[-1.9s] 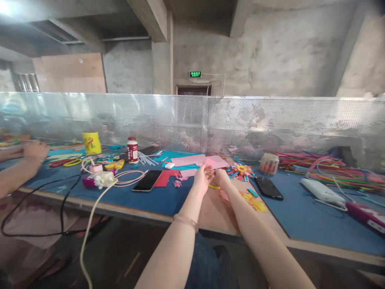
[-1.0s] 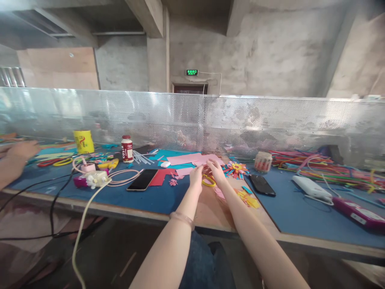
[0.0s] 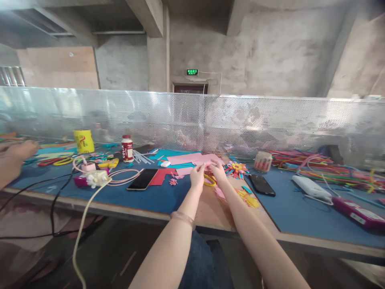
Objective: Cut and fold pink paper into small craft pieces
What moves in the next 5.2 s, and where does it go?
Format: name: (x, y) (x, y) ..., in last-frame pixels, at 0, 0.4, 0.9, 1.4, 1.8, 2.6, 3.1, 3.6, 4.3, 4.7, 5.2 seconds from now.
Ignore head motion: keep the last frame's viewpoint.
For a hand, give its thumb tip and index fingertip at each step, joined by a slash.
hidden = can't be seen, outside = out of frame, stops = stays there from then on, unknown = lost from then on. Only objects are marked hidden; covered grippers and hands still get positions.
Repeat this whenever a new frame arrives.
left hand: (204, 165)/(205, 167) (201, 165)/(201, 166) (197, 164)/(198, 168) (197, 162)/(198, 165) (203, 163)/(205, 163) (206, 164)/(206, 164) (204, 165)/(204, 163) (205, 164)/(203, 162) (205, 164)/(202, 163) (203, 164)/(201, 162) (206, 161)/(201, 158)
right hand: (210, 167)/(210, 160) (206, 166)/(207, 159) (205, 167)/(201, 164) (206, 169)/(199, 164) (208, 167)/(202, 163) (207, 165)/(204, 165) (206, 166)/(204, 165) (206, 165)/(205, 164) (206, 165)/(204, 164) (206, 165)/(205, 166) (205, 164)/(207, 167)

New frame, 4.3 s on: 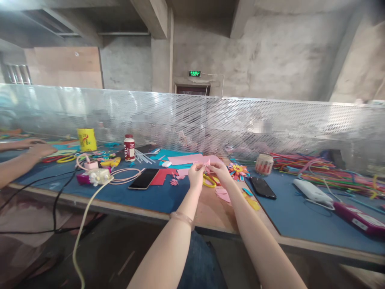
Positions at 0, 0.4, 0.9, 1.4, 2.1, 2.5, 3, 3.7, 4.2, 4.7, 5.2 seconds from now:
left hand: (206, 165)/(203, 164) (205, 165)/(202, 163) (207, 163)/(203, 159) (208, 167)/(209, 161) (209, 167)/(210, 160) (210, 167)/(210, 161) (210, 167)/(210, 163) (210, 167)/(210, 164) (210, 168)/(210, 163) (209, 166)/(210, 162) (213, 169)/(212, 166)
right hand: (207, 166)/(206, 165) (207, 166)/(206, 167) (207, 165)/(208, 168) (207, 170)/(210, 174) (211, 166)/(212, 169) stops

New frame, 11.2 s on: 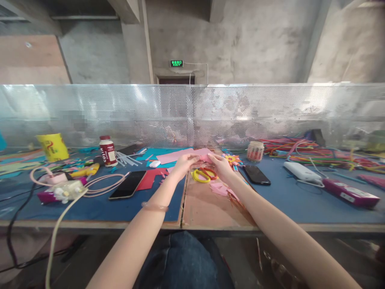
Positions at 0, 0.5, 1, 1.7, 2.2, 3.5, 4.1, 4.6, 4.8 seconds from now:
right hand: (208, 155)/(207, 158) (206, 159)/(207, 158) (207, 161)/(206, 158) (208, 160)/(205, 161) (204, 162)/(205, 161) (204, 161)/(201, 161) (206, 159)/(203, 159) stops

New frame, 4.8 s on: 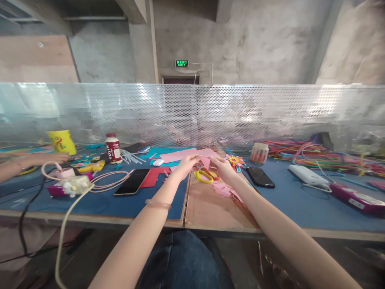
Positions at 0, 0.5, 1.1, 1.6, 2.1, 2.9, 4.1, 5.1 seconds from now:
left hand: (203, 157)/(204, 159) (204, 155)/(206, 159) (203, 164)/(205, 160) (203, 162)/(207, 163) (203, 163)/(203, 157) (207, 166)/(204, 166) (206, 168)/(206, 160) (206, 164)/(205, 163)

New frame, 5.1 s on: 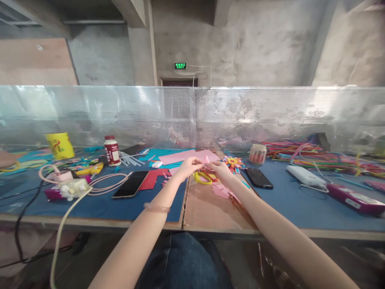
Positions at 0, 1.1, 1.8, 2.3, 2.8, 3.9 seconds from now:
left hand: (204, 166)/(203, 164) (203, 167)/(204, 162) (203, 171)/(209, 164) (203, 171)/(205, 156) (199, 164)/(202, 151) (205, 164)/(203, 166)

